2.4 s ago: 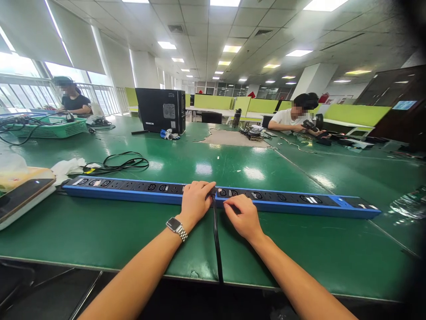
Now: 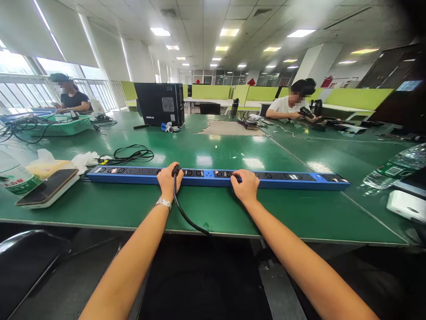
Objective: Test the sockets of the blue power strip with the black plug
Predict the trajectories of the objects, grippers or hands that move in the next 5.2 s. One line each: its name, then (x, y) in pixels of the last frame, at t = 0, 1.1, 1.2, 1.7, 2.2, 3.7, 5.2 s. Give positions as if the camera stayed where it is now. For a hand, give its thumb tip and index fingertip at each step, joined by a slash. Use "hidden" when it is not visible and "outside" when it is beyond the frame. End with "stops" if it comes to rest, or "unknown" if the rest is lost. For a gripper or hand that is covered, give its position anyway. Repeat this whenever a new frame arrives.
right hand: (234, 176)/(233, 175) (239, 173)/(238, 174) (240, 173)/(238, 174) (240, 173)/(237, 174) (233, 171)/(231, 173) (242, 167)/(242, 174) (241, 170)/(242, 174)

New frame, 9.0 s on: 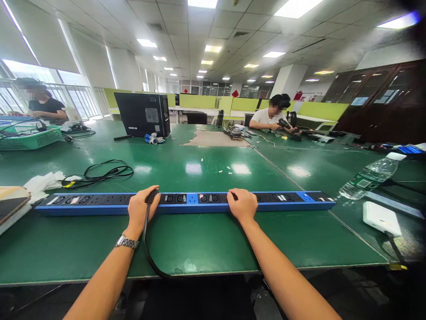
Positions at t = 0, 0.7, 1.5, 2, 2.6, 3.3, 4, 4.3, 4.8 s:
left hand: (158, 194)/(158, 187) (160, 193)/(158, 190) (158, 192)/(153, 191) (159, 194)/(158, 189) (161, 195)/(161, 191) (164, 198)/(161, 192) stops

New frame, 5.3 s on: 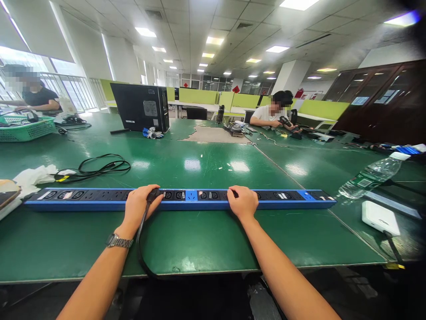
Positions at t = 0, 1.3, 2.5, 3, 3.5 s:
black power plug with cable: (153, 195) (153, 194) (161, 190) (190, 192) (190, 195)
left hand: (162, 195)/(159, 189) (161, 195)/(160, 188) (167, 194)/(165, 183) (191, 196)/(193, 187) (195, 206)/(195, 191)
right hand: (230, 190)/(229, 190) (231, 190)/(229, 191) (230, 190)/(228, 190) (230, 190)/(228, 190) (221, 192)/(219, 189)

